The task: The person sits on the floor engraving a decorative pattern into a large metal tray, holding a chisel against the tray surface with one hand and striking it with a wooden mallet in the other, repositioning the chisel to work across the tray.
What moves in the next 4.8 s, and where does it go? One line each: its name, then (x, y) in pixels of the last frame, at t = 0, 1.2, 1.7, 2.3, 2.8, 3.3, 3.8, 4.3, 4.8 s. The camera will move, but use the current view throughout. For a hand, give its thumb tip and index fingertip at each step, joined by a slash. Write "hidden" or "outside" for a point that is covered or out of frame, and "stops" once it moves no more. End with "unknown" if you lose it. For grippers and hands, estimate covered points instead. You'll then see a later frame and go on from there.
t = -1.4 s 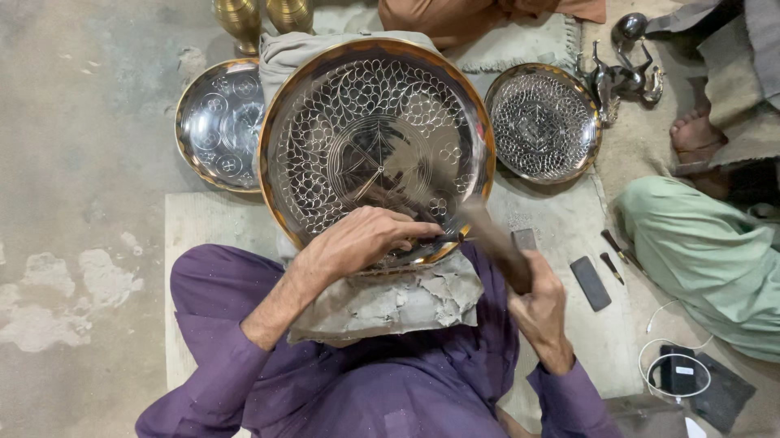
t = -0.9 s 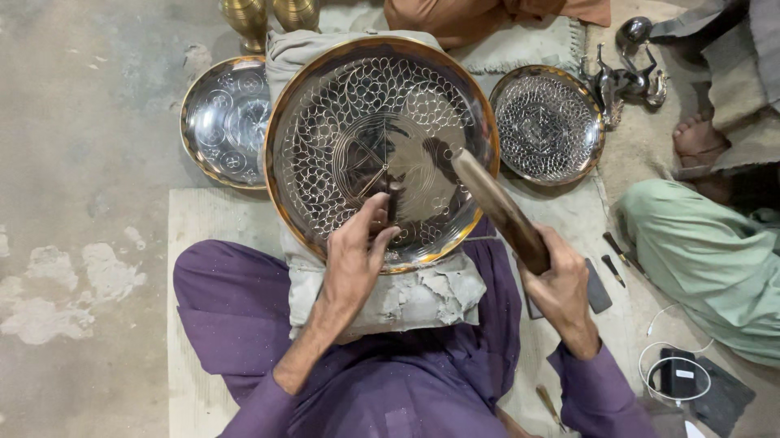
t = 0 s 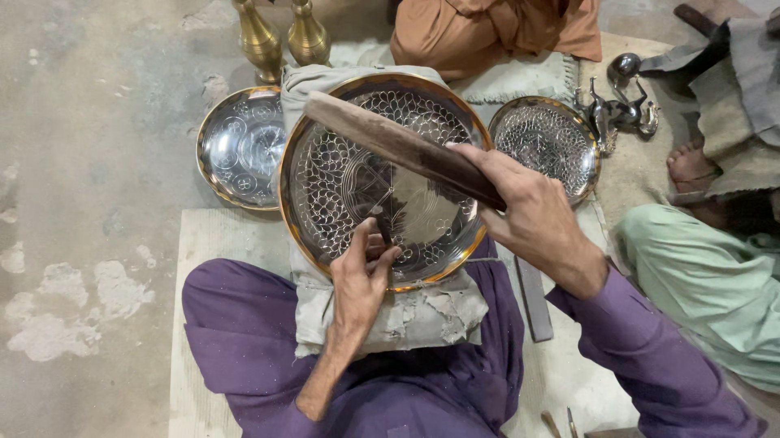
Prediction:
wooden mallet stick: (414, 152) (508, 273) (457, 208) (399, 183) (418, 190) (465, 202) (506, 236) (536, 267) (548, 201)
small metal chisel: (381, 230) (421, 239) (367, 234) (373, 245) (369, 246) (368, 238) (439, 250) (445, 258) (421, 235)
left hand: (396, 247)/(377, 217) (395, 255)/(420, 225) (385, 252)/(364, 225) (390, 257)/(365, 233) (386, 256)/(362, 234) (383, 247)/(363, 226) (417, 267)/(447, 238) (410, 266)/(442, 246) (407, 258)/(416, 223)
right hand: (480, 202)/(454, 144) (536, 305)/(537, 273) (516, 244)/(495, 193) (473, 208)/(421, 152) (474, 193)/(424, 157) (511, 203)/(469, 167) (519, 288)/(538, 249) (512, 307)/(524, 286) (517, 268)/(528, 235)

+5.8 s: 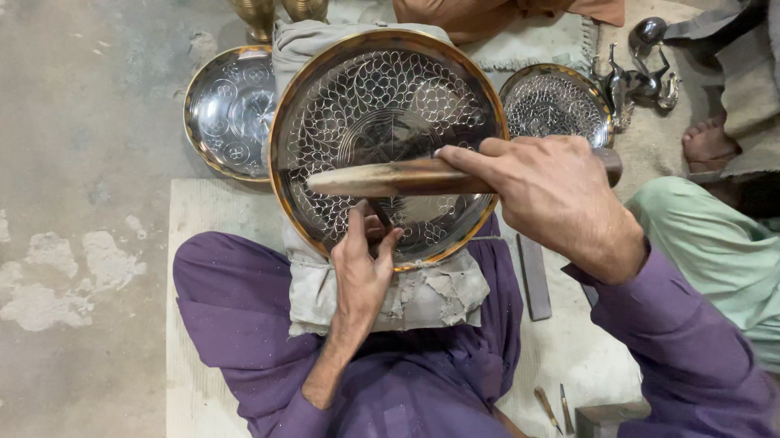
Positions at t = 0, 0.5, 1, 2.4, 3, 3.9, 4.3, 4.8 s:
wooden mallet stick: (451, 175) (440, 174) (469, 197) (507, 272) (582, 262) (488, 208) (508, 154) (458, 181)
small metal chisel: (379, 215) (400, 210) (424, 214) (443, 234) (450, 237) (430, 215) (414, 203) (391, 203)
left hand: (396, 230)/(371, 199) (402, 231)/(394, 194) (412, 238)/(422, 199) (415, 246)/(446, 221) (423, 247)/(454, 225) (413, 234)/(435, 200) (404, 224)/(408, 188) (401, 223)/(386, 191)
right hand: (494, 176)/(444, 145) (525, 202)/(481, 155) (528, 246)/(520, 203) (516, 312)/(529, 283) (525, 289)/(553, 270) (538, 251)/(533, 212) (523, 212)/(541, 151) (533, 212)/(497, 161)

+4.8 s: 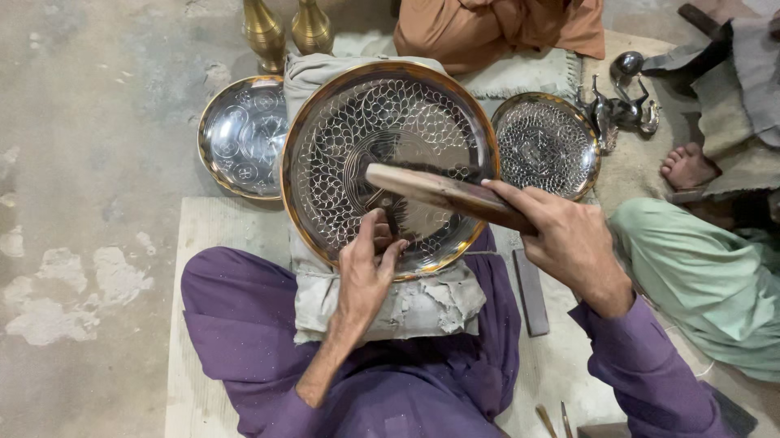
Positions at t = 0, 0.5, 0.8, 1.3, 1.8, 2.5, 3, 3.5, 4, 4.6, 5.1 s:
wooden mallet stick: (455, 198) (409, 145) (402, 163) (432, 172) (470, 176) (551, 251) (560, 275) (522, 284) (570, 269) (499, 250) (467, 209)
small metal chisel: (391, 220) (382, 227) (382, 228) (397, 220) (419, 223) (435, 245) (441, 259) (434, 233) (446, 252) (443, 244) (425, 222)
left hand: (401, 240)/(386, 209) (400, 241)/(377, 218) (401, 244)/(376, 218) (402, 244)/(389, 209) (409, 249)/(413, 211) (412, 265)/(444, 231) (416, 268)/(447, 246) (420, 253)/(443, 217) (423, 260)/(456, 239) (415, 257)/(446, 231) (408, 245)/(419, 207)
right hand: (526, 227)/(490, 179) (481, 194)/(457, 134) (481, 200)/(439, 140) (494, 225)/(471, 166) (514, 242)/(506, 177) (516, 293)/(532, 273) (513, 308)/(535, 283) (518, 323)/(536, 291) (521, 303)/(541, 288) (527, 295)/(533, 265) (526, 244)/(511, 208)

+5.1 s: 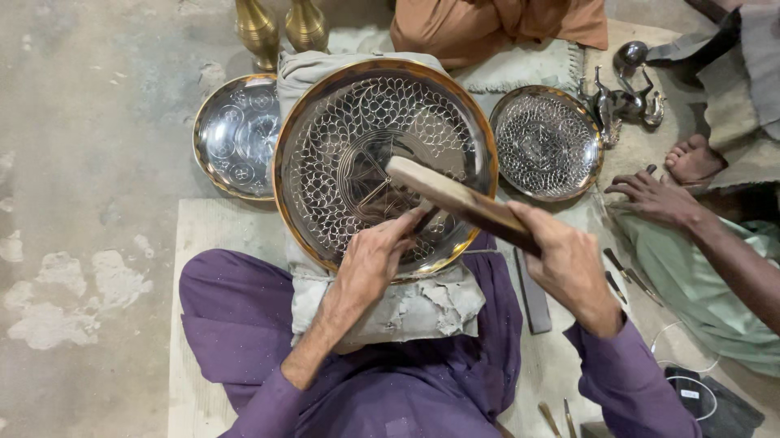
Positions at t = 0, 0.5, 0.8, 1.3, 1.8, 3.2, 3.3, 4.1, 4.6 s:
wooden mallet stick: (467, 206) (446, 185) (437, 171) (395, 154) (443, 146) (560, 197) (485, 224) (493, 242) (552, 224)
small metal chisel: (424, 220) (398, 221) (383, 219) (385, 222) (399, 217) (430, 233) (432, 234) (432, 239) (429, 221)
left hand: (407, 244)/(418, 205) (398, 241)/(391, 207) (398, 239)/(376, 210) (400, 238)/(383, 209) (405, 242)/(392, 208) (408, 257)/(438, 218) (405, 262)/(440, 222) (411, 255)/(436, 229) (417, 243)/(437, 205)
right hand: (527, 240)/(511, 205) (513, 223)/(480, 172) (504, 206)/(475, 150) (482, 187)/(439, 131) (517, 189)/(495, 131) (515, 257)/(524, 230) (523, 263)/(522, 233) (525, 287)/(525, 253) (508, 283)/(526, 269)

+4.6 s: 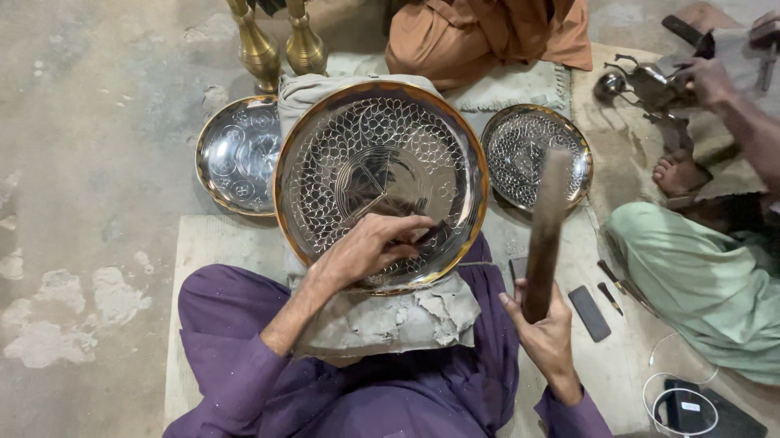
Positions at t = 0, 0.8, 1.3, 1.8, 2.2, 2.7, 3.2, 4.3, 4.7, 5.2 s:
wooden mallet stick: (546, 237) (483, 256) (478, 236) (489, 142) (425, 194) (407, 180) (385, 181) (443, 195) (452, 209) (479, 206)
small metal chisel: (425, 235) (443, 255) (426, 237) (404, 225) (387, 232) (378, 230) (378, 233) (402, 225) (418, 230) (426, 232)
left hand: (414, 257)/(433, 219) (415, 259)/(447, 244) (409, 257)/(427, 222) (401, 246)/(394, 211) (389, 249)/(380, 215) (394, 246)/(372, 218) (395, 247)/(367, 220) (399, 245)/(398, 213) (408, 251)/(415, 212) (412, 256)/(421, 221)
right hand: (505, 296)/(522, 282) (499, 302)/(508, 282) (512, 282)/(514, 258) (498, 217)/(509, 156) (505, 207)/(459, 170) (479, 211)/(461, 159) (474, 193)/(430, 148) (516, 215)/(486, 174) (521, 242)/(491, 199) (516, 259)/(507, 214)

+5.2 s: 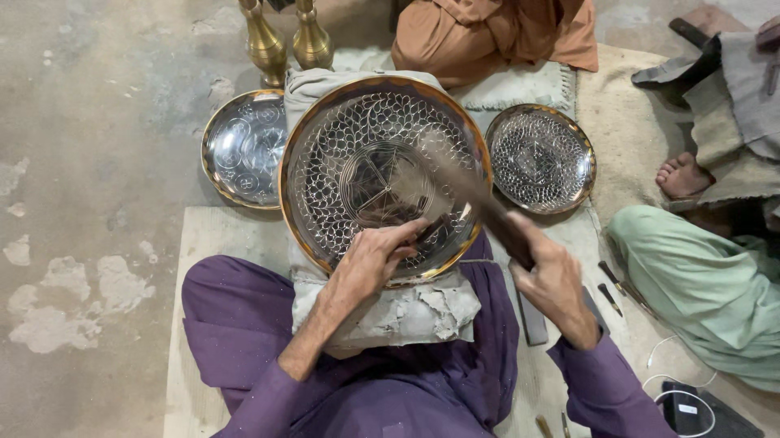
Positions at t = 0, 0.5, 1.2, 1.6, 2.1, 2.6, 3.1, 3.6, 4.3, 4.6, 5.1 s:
wooden mallet stick: (481, 204) (511, 224) (518, 238) (556, 262) (531, 190) (431, 170) (408, 194) (373, 165) (422, 187) (433, 182) (448, 168)
small metal chisel: (428, 229) (428, 243) (437, 239) (443, 248) (426, 226) (395, 216) (382, 226) (377, 229) (395, 220) (407, 217) (407, 219)
left hand: (414, 252)/(423, 218) (397, 270)/(433, 230) (418, 253)/(446, 229) (417, 249)/(446, 235) (396, 242)/(426, 209) (397, 235)/(391, 202) (394, 240)/(377, 215) (396, 238)/(374, 221) (401, 235)/(396, 208) (405, 239)/(403, 204) (407, 241)/(406, 209)
right hand: (517, 258)/(510, 213) (503, 270)/(511, 239) (514, 288)/(532, 263) (505, 279)/(523, 264) (508, 249)/(527, 219) (509, 201)/(488, 164) (483, 199)/(447, 169) (476, 195)/(433, 140) (498, 199)/(461, 163) (514, 214)/(484, 170) (518, 220)/(502, 162)

